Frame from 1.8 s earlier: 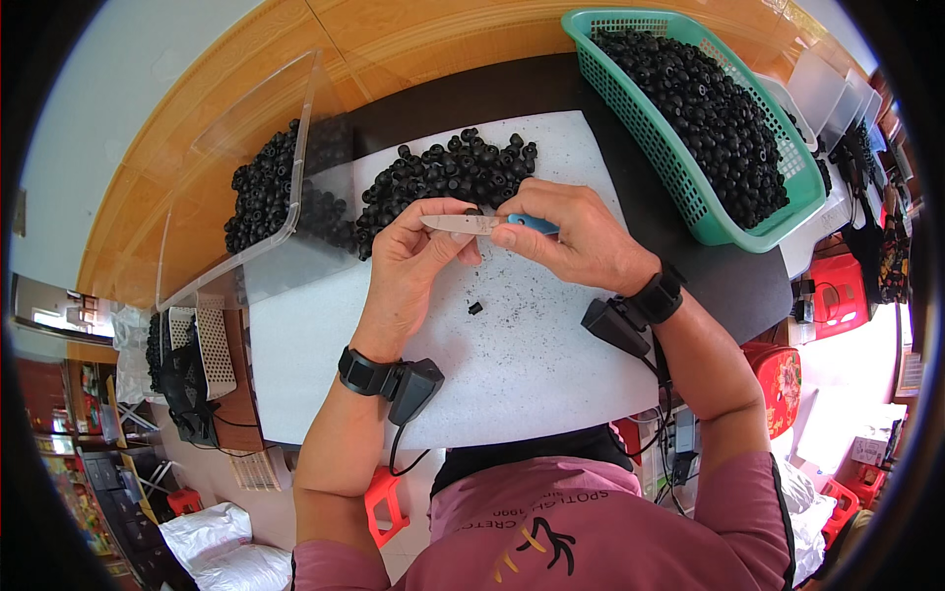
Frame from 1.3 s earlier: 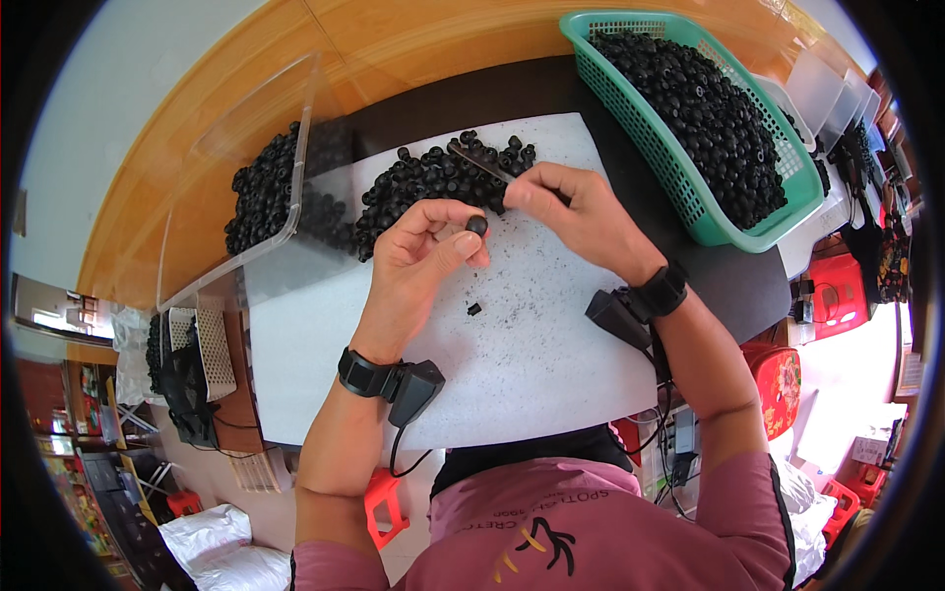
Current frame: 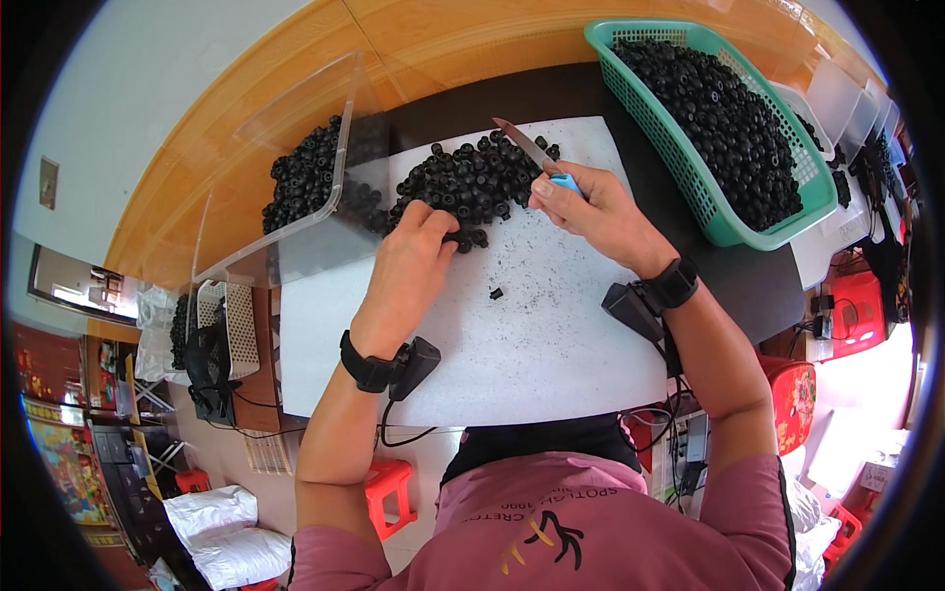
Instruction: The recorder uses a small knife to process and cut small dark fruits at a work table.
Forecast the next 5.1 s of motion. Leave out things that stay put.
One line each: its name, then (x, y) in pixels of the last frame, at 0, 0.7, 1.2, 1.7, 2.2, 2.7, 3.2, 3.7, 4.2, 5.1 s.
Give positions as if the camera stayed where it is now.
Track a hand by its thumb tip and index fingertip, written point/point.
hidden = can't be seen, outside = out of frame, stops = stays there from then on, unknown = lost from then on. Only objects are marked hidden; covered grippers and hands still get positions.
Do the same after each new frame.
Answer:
small knife with blue handle: (545, 163) (545, 166) (542, 167) (552, 164) (539, 176) (537, 182) (531, 185) (527, 188) (527, 191) (514, 227)
small round black piece: hidden (503, 234) (506, 216) (512, 206) (512, 213) (515, 219) (516, 221) (509, 219) (509, 222) (498, 215)
left hand: (449, 246)/(449, 230) (492, 243)/(500, 221) (508, 230)/(506, 214) (502, 215)/(506, 191) (509, 229)/(512, 203) (514, 238)/(518, 211) (513, 240)/(522, 211) (508, 234)/(505, 209) (510, 236)/(511, 212) (494, 228)/(498, 207)
right hand: (539, 185)/(538, 208) (537, 188)/(538, 210) (534, 194)/(537, 206) (529, 214)/(526, 201) (526, 222)/(529, 217) (527, 213)/(531, 227) (524, 216)/(530, 231) (522, 219)/(527, 231) (522, 219)/(530, 234) (522, 240)/(532, 232)

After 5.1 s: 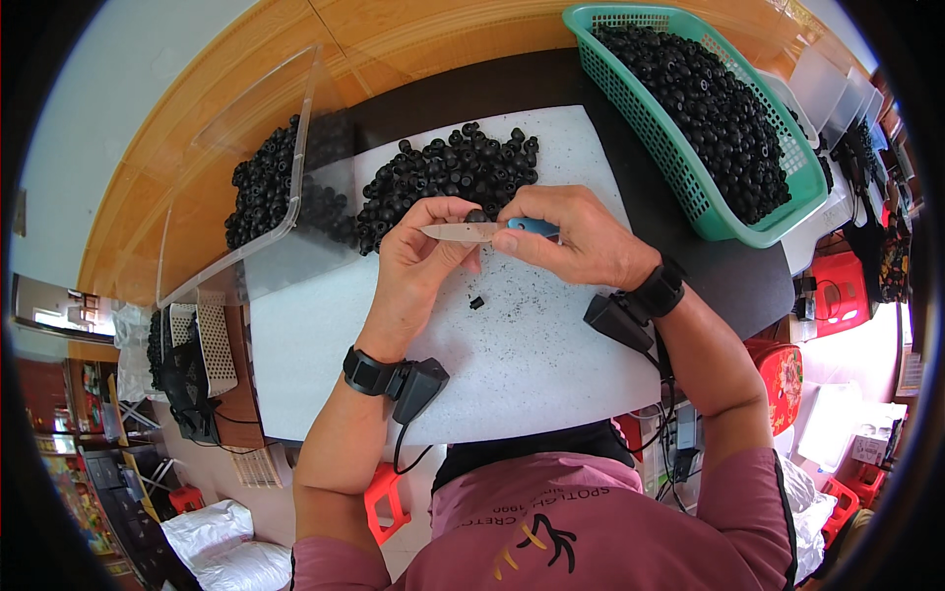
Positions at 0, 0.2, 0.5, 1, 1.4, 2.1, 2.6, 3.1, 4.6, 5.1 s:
small knife with blue handle: (493, 230) (494, 225) (494, 224) (496, 200) (513, 174) (540, 129) (528, 145) (493, 202) (506, 189) (489, 230)
small round black piece: hidden hidden hidden hidden hidden hidden (464, 242) (481, 246) (485, 238) (469, 220)
left hand: (471, 233)/(475, 209) (469, 230)/(473, 209) (467, 229)/(470, 208) (483, 234)/(484, 208) (491, 237)/(492, 210) (347, 167)/(366, 141) (456, 258)/(465, 238) (476, 264)/(475, 242) (488, 257)/(484, 230) (466, 235)/(466, 214)
right hand: (503, 246)/(513, 234) (501, 241)/(513, 231) (499, 240)/(513, 231) (499, 217)/(513, 226) (511, 212)/(511, 224) (539, 146)/(529, 184) (529, 161)/(520, 192) (493, 238)/(498, 232) (499, 234)/(498, 229) (499, 245)/(497, 233)

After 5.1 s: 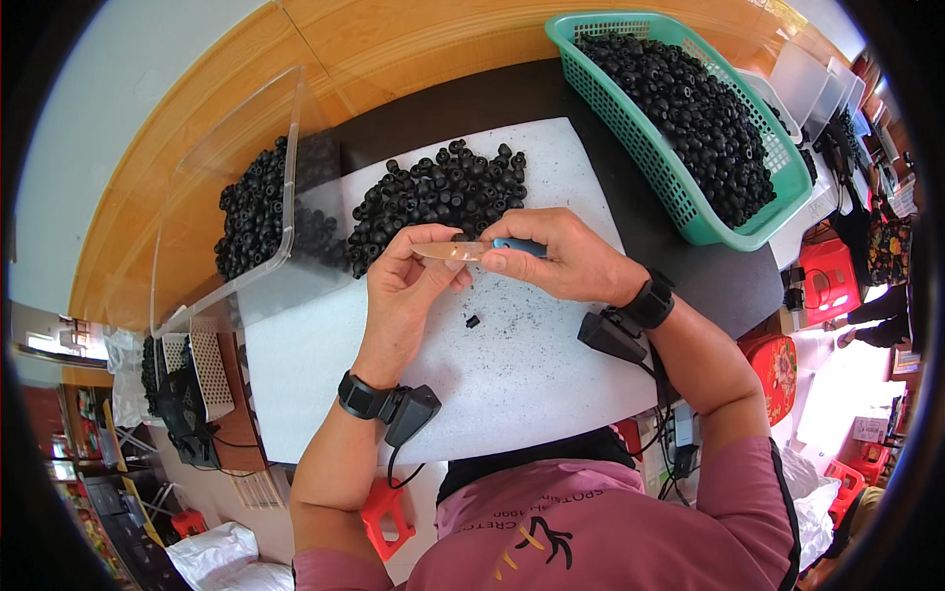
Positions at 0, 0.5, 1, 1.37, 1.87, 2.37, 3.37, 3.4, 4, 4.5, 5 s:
small knife with blue handle: (481, 250) (480, 250) (478, 248) (483, 224) (499, 208) (513, 172) (495, 206) (496, 203) (493, 206) (506, 194) (505, 201)
small round black piece: (461, 241) (459, 239) (450, 239) (465, 249) (475, 256) hidden hidden hidden hidden hidden hidden
left hand: (458, 256)/(457, 234) (454, 254)/(458, 233) (441, 253)/(448, 235) (461, 265)/(465, 241) (467, 268)/(471, 247) (416, 260)/(425, 246) (476, 255)/(469, 230) (478, 252)/(471, 228) (469, 267)/(479, 240) (480, 259)/(478, 225) (490, 261)/(487, 237)
right hand: (492, 264)/(489, 251) (491, 266)/(491, 251) (489, 261)/(491, 247) (486, 247)/(497, 245) (496, 237)/(497, 248) (508, 201)/(509, 222) (489, 246)/(495, 245) (489, 245)/(496, 244) (494, 246)/(501, 247) (498, 235)/(510, 239) (497, 241)/(509, 252)

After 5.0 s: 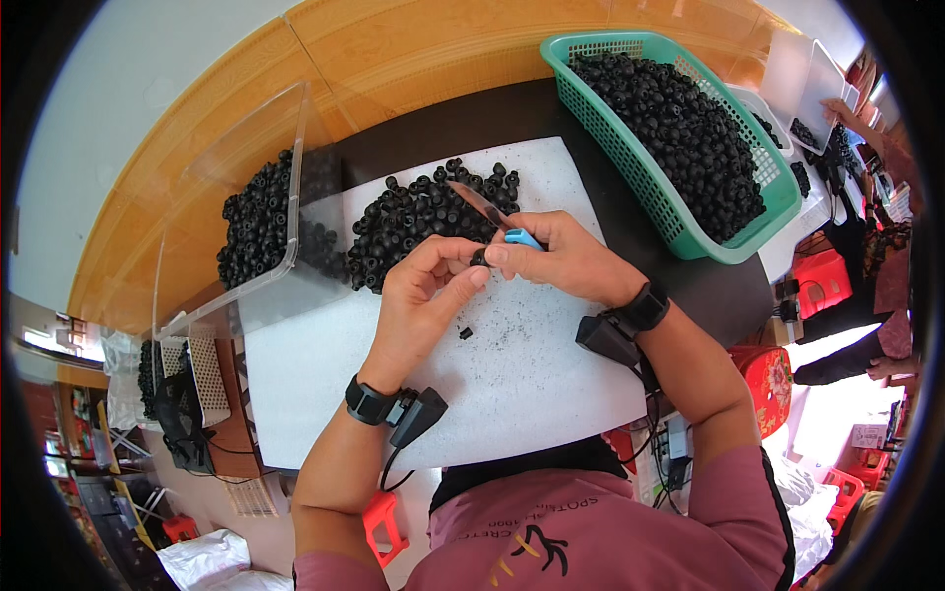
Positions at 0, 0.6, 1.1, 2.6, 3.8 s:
small knife with blue handle: (499, 219) (486, 254) (484, 256) (484, 253) (494, 217)
small round black piece: (480, 259) (469, 245) (467, 246) (466, 243) (475, 258)
left hand: (484, 275)/(481, 253) (468, 265)/(468, 242) (464, 263)/(464, 240) (460, 258)/(463, 238) (473, 271)/(477, 246)

